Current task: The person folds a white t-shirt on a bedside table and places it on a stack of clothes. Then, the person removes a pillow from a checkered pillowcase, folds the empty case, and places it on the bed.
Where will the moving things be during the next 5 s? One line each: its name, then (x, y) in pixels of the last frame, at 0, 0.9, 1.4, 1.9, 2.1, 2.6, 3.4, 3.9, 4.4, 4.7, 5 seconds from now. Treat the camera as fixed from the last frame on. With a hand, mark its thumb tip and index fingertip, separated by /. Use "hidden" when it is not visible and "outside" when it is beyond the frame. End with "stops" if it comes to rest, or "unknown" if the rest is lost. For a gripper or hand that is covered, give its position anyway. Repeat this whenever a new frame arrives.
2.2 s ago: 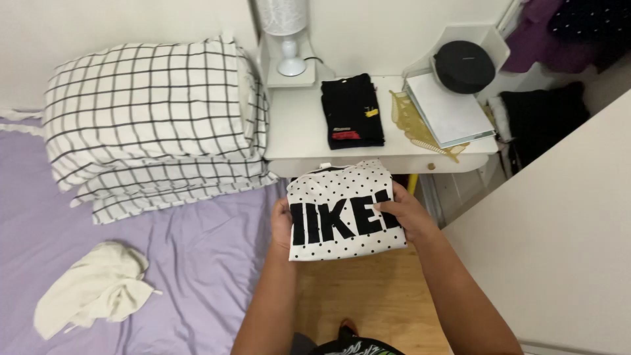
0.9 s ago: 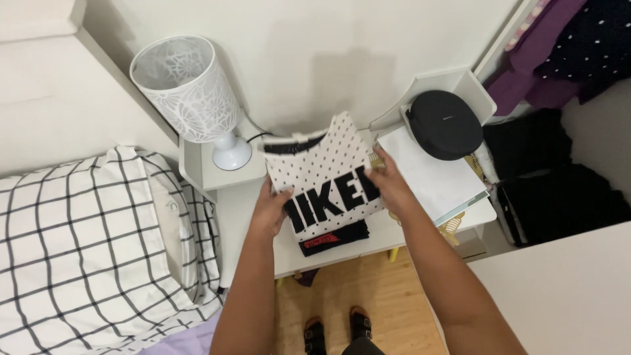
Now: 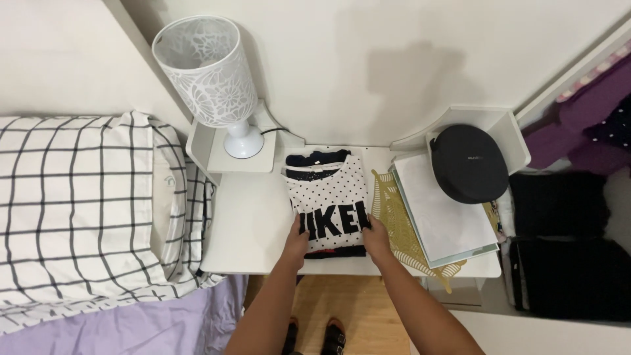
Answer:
left hand: (306, 233)/(298, 214) (137, 342)/(125, 330) outside outside outside outside outside outside outside outside outside
right hand: (363, 229)/(363, 216) (246, 282)/(232, 286) outside outside outside outside outside outside outside outside outside

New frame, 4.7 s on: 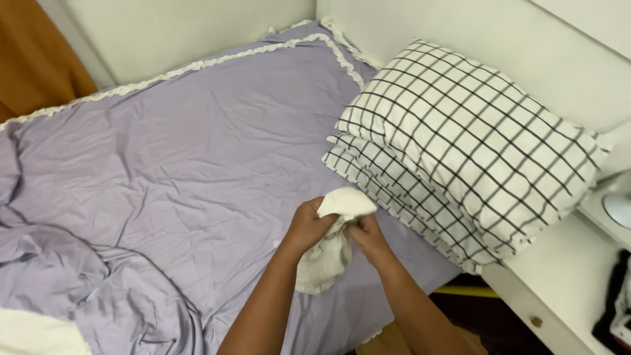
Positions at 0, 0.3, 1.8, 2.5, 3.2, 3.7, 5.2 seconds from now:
cream blouse with embroidered neckline: (330, 237) (344, 263) (553, 255) (552, 244) (508, 182) (527, 196) (529, 56)
left hand: (338, 214)/(341, 204) (362, 230)/(353, 223) (531, 207)/(531, 181) (530, 197)/(525, 215) (549, 91)/(581, 132) (487, 127)/(491, 121) (426, 34)/(433, 38)
right hand: (347, 228)/(353, 192) (374, 241)/(375, 228) outside (600, 171)/(578, 174) (504, 210)/(510, 177) (615, 193)/(602, 168) (622, 149)/(618, 122)

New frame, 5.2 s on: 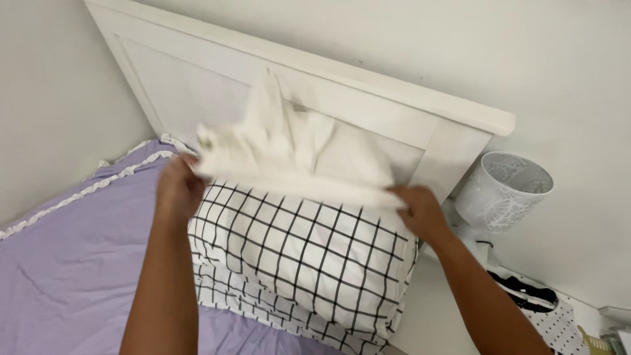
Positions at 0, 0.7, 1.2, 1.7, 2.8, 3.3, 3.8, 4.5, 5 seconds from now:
cream blouse with embroidered neckline: (296, 153) (326, 215) (321, 220) (329, 227) (333, 225) (335, 215) (331, 237) (324, 275) (323, 267)
left hand: (189, 159)/(199, 160) (256, 248)/(250, 247) (226, 277)/(235, 267) (269, 253)/(248, 223) (290, 183)/(290, 171) (294, 180)/(280, 171) (265, 207)/(270, 205) (267, 261)/(264, 256) (289, 239)/(310, 233)
right hand: (400, 210)/(386, 189) (364, 285)/(374, 257) (407, 278)/(394, 272) (400, 295)/(388, 289) (378, 192)/(377, 169) (380, 198)/(383, 192) (394, 217)/(395, 215) (377, 265)/(377, 267) (337, 292)/(340, 268)

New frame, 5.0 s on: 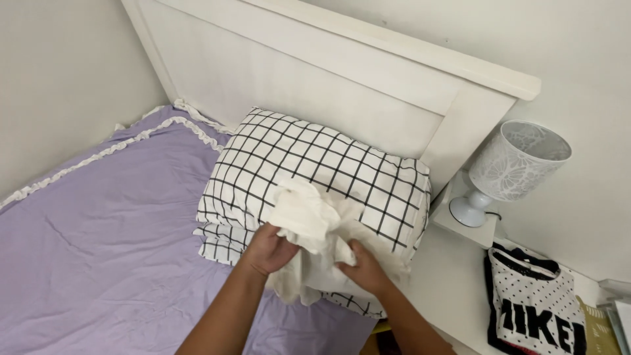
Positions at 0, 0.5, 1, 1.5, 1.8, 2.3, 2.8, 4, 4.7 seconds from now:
cream blouse with embroidered neckline: (320, 242) (313, 240) (332, 121) (326, 179) (328, 174) (342, 196) (339, 196) (340, 184) (343, 192)
left hand: (287, 214)/(308, 208) (271, 205)/(294, 201) (250, 141)/(254, 126) (268, 230)/(259, 206) (258, 209)/(256, 195) (259, 246)/(276, 233) (259, 216)/(270, 206) (254, 213)/(246, 206) (293, 192)/(282, 191)
right hand: (334, 266)/(339, 243) (336, 218)/(333, 214) (393, 152)/(391, 137) (395, 246)/(395, 238) (398, 217)/(396, 208) (425, 260)/(423, 250) (418, 237)/(413, 226) (418, 198)/(436, 183) (350, 224)/(343, 205)

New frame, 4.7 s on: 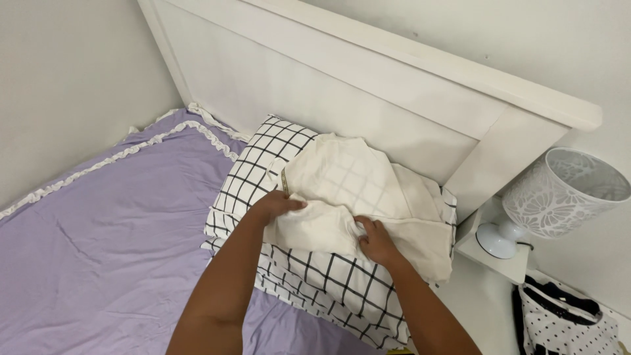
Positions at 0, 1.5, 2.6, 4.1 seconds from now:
cream blouse with embroidered neckline: (357, 205) (342, 202) (358, 210) (363, 212)
left hand: (305, 203)/(293, 201) (281, 208)/(277, 192) (277, 227)/(283, 219) (313, 159)/(307, 158)
right hand: (363, 239)/(357, 218) (363, 198)/(355, 185) (382, 243)/(387, 220) (422, 186)/(428, 180)

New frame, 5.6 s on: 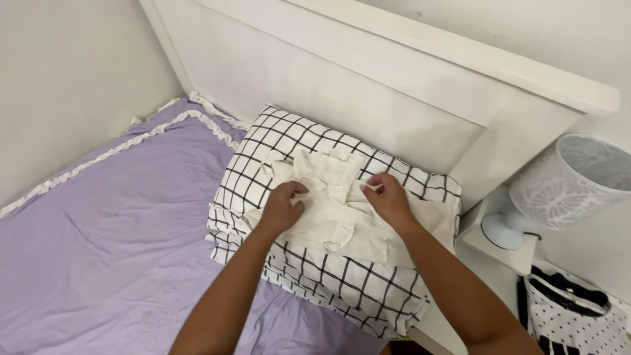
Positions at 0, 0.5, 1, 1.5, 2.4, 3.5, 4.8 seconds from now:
cream blouse with embroidered neckline: (340, 209) (331, 206) (355, 212) (367, 212) (366, 213) (325, 196) (323, 198)
left hand: (302, 205)/(303, 192) (301, 207)/(293, 190) (338, 196)/(331, 181) (365, 223)/(349, 194) (383, 240)/(371, 200) (294, 204)/(291, 189) (324, 216)/(319, 209)
right hand: (361, 190)/(370, 185) (326, 176)/(335, 182) (380, 217)/(380, 211) (441, 224)/(465, 225) (445, 231)/(443, 231) (341, 212)/(341, 202) (348, 213)/(359, 200)

